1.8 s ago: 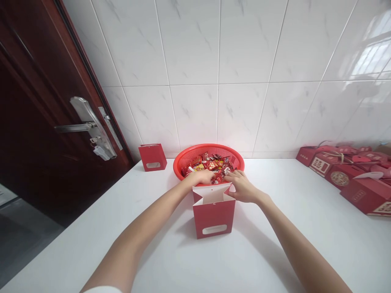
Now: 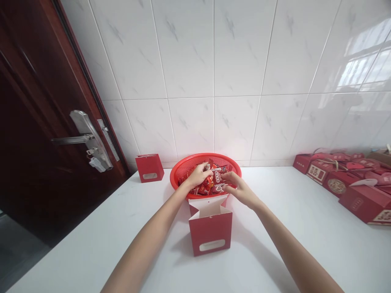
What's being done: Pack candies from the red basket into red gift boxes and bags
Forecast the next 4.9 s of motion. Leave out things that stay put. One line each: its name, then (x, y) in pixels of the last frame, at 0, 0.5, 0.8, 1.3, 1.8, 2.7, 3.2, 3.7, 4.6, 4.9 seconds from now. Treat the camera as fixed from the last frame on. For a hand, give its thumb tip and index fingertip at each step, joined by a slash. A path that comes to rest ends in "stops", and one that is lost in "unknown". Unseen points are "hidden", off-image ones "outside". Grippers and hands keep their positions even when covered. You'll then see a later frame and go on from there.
handful of wrapped candies: (218, 177) (225, 177) (224, 177) (224, 170) (219, 170) (219, 168) (217, 170) (221, 167) stops
left hand: (213, 172)/(211, 171) (217, 177)/(218, 171) (215, 177)/(216, 163) (217, 174)/(215, 164) (212, 165)/(209, 160) (211, 165)/(210, 162) (214, 166)/(214, 163) (208, 196)/(210, 194) (209, 168)/(207, 166) (210, 166)/(207, 166)
right hand: (222, 187)/(222, 180) (221, 180)/(224, 176) (221, 180)/(224, 176) (221, 163)/(222, 168) (211, 168)/(214, 167) (212, 169)/(217, 166) (209, 172)/(213, 167) (213, 170)/(219, 167) stops

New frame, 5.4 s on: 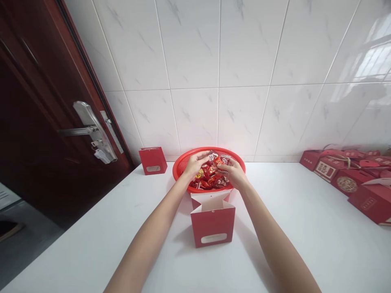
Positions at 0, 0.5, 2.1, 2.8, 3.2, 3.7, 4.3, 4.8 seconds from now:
left hand: (212, 158)/(211, 152) (214, 159)/(212, 153) (209, 168)/(207, 170) unknown
right hand: (215, 165)/(220, 161) (214, 165)/(218, 162) (223, 158)/(225, 158) stops

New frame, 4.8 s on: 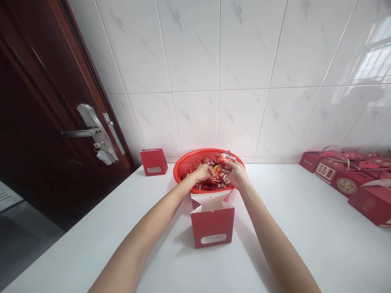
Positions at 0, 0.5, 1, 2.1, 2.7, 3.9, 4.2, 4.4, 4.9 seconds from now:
handful of wrapped candies: (227, 160) (227, 161) (221, 158) (222, 179) (215, 191) (214, 196) (217, 196) (218, 194) (217, 190)
left hand: (216, 176)/(214, 177) (209, 166)/(212, 162) (204, 160)/(204, 155) (200, 206)/(204, 208) (197, 209)/(208, 203) (198, 211)/(208, 203) (198, 210)/(209, 199) stops
right hand: (222, 159)/(224, 159) (221, 158)/(222, 159) (219, 156)/(218, 154) (224, 183)/(216, 182) (218, 193)/(211, 191) (217, 198)/(223, 203) (219, 196)/(222, 200) (220, 194)/(224, 197) (214, 197)/(217, 198)

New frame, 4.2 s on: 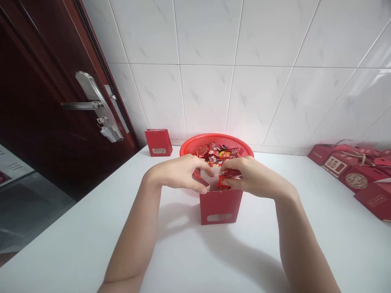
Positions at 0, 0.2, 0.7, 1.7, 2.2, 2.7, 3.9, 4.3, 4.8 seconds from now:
red gift bag with window: (221, 203) (221, 203) (221, 204) (221, 203) (221, 203) (219, 195) (219, 171) (222, 171) (223, 171)
right hand: (228, 179)/(232, 183) (229, 177)/(234, 180) (223, 179)/(226, 181) (223, 183)/(221, 179) (224, 189)/(213, 192) (227, 177)/(220, 173) (227, 144)/(220, 146) (230, 141)/(227, 143) (235, 139)/(230, 139)

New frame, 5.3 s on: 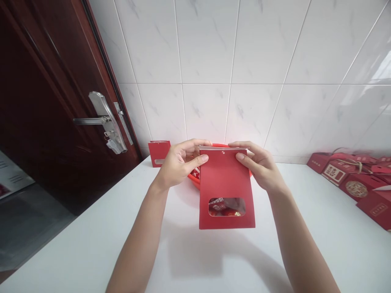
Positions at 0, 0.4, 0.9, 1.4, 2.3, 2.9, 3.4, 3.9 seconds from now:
red gift bag with window: (226, 187) (224, 191) (227, 183) (225, 179) (223, 180) (218, 183) (219, 204) (239, 212)
left hand: (210, 157)/(212, 147) (212, 155)/(213, 151) (209, 157)/(212, 145) (213, 154)/(207, 160) (213, 152)/(201, 166) (210, 155)/(202, 166) (187, 135)/(188, 137) (222, 173)/(227, 175)
right hand: (237, 153)/(229, 147) (237, 156)/(229, 153) (235, 151)/(232, 148) (237, 149)/(231, 149) (239, 151)/(232, 160) (234, 157)/(235, 167) (243, 167)/(245, 177) (262, 182)/(256, 189)

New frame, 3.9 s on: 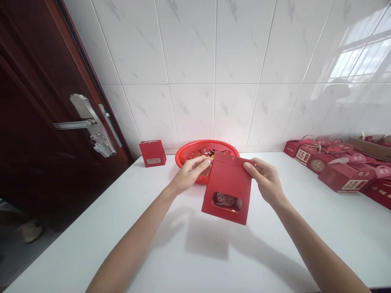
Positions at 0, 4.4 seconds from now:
red gift bag with window: (153, 154) (163, 160)
left hand: (213, 159)/(217, 162) (144, 143)/(144, 150)
right hand: (244, 162)/(241, 170) (171, 284)/(172, 278)

